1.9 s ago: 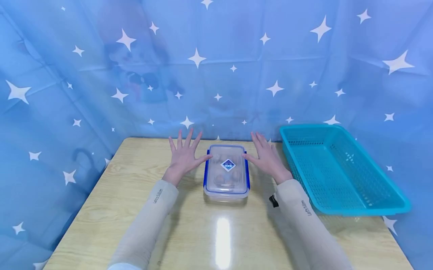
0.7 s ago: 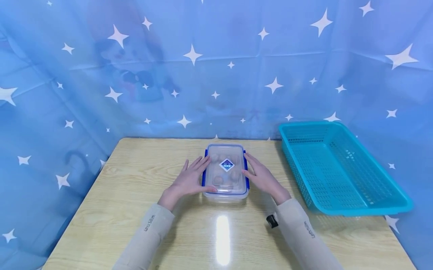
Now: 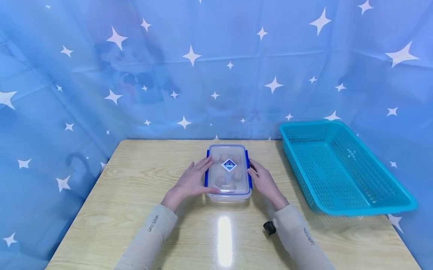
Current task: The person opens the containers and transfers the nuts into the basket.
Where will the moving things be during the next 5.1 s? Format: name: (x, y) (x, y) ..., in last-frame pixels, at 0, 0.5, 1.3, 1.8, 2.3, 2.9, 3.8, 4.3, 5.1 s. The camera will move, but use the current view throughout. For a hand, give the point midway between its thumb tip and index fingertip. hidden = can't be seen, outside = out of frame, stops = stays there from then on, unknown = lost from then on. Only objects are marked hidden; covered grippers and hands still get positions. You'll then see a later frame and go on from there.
right hand: (255, 163) (254, 165) (254, 165) (255, 165) (258, 168) (245, 177) unknown

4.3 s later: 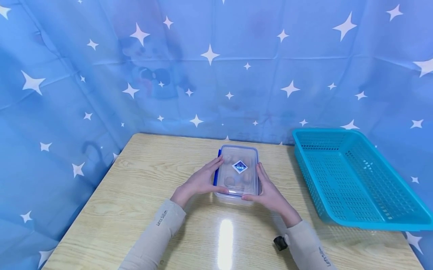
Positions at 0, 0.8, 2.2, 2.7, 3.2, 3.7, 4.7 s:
left hand: (231, 175) (226, 166) (221, 168) (219, 168) (221, 165) (223, 168) (222, 171)

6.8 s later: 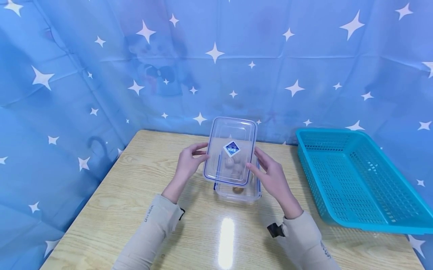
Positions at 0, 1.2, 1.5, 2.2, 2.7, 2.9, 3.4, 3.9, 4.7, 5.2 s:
clear plastic lid with blue trim: (230, 151) (231, 142) (232, 145) (231, 147) (230, 144) (227, 144) (216, 144) (201, 146) (181, 155) (179, 164)
left hand: (214, 149) (204, 138) (205, 139) (210, 145) (208, 145) (206, 145) (195, 146) (181, 147) (162, 154) (162, 162)
right hand: (257, 155) (260, 150) (261, 151) (262, 154) (260, 153) (255, 153) (243, 159) (225, 162) (199, 171) (195, 179)

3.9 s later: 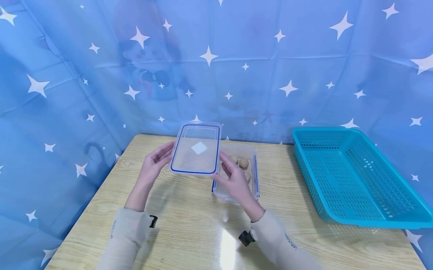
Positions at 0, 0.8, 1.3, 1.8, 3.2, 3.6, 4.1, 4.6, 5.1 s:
clear plastic lid with blue trim: (197, 149) (178, 158) (176, 167) (177, 173) stops
brown walnut: (235, 187) (235, 187) (235, 187) (235, 187) (235, 187) (235, 187) (235, 187) (235, 187) (226, 188)
left hand: (177, 149) (159, 158) (159, 165) (162, 172) (183, 159) (195, 160) (210, 166) (221, 176) (225, 180)
right hand: (221, 163) (196, 173) (193, 181) (192, 186) (203, 171) (222, 165) (234, 168) (234, 175) (232, 182)

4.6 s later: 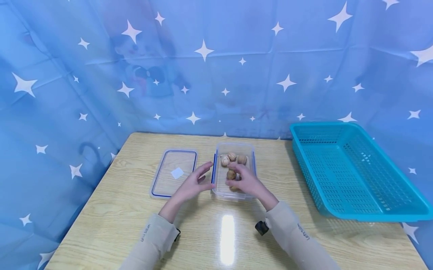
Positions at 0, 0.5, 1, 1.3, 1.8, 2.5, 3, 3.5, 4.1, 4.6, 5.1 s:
brown walnut: (234, 187) (225, 186) (221, 186) (221, 187) (221, 188) (220, 187) (220, 183) (229, 163) (275, 123) (315, 117) (320, 137)
right hand: (233, 173) (231, 179) (228, 181) (226, 184) (226, 186) (226, 186) (226, 181) (235, 161) (281, 122) (322, 117) (328, 136)

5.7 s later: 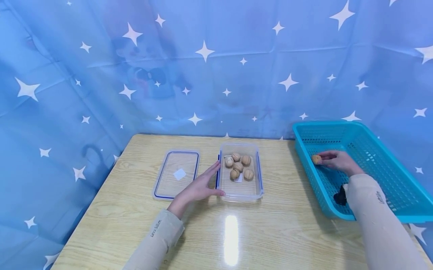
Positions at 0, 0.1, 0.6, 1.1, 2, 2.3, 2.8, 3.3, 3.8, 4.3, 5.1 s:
brown walnut: (234, 174) (234, 174) (234, 174) (234, 174) (234, 174) (234, 174) (234, 174) (234, 174) (234, 174) (230, 175) (225, 189)
right hand: (323, 158) (323, 160) (325, 157) (331, 147) (319, 125) (308, 121) (284, 125) (268, 142) (252, 160) (236, 175) (231, 189)

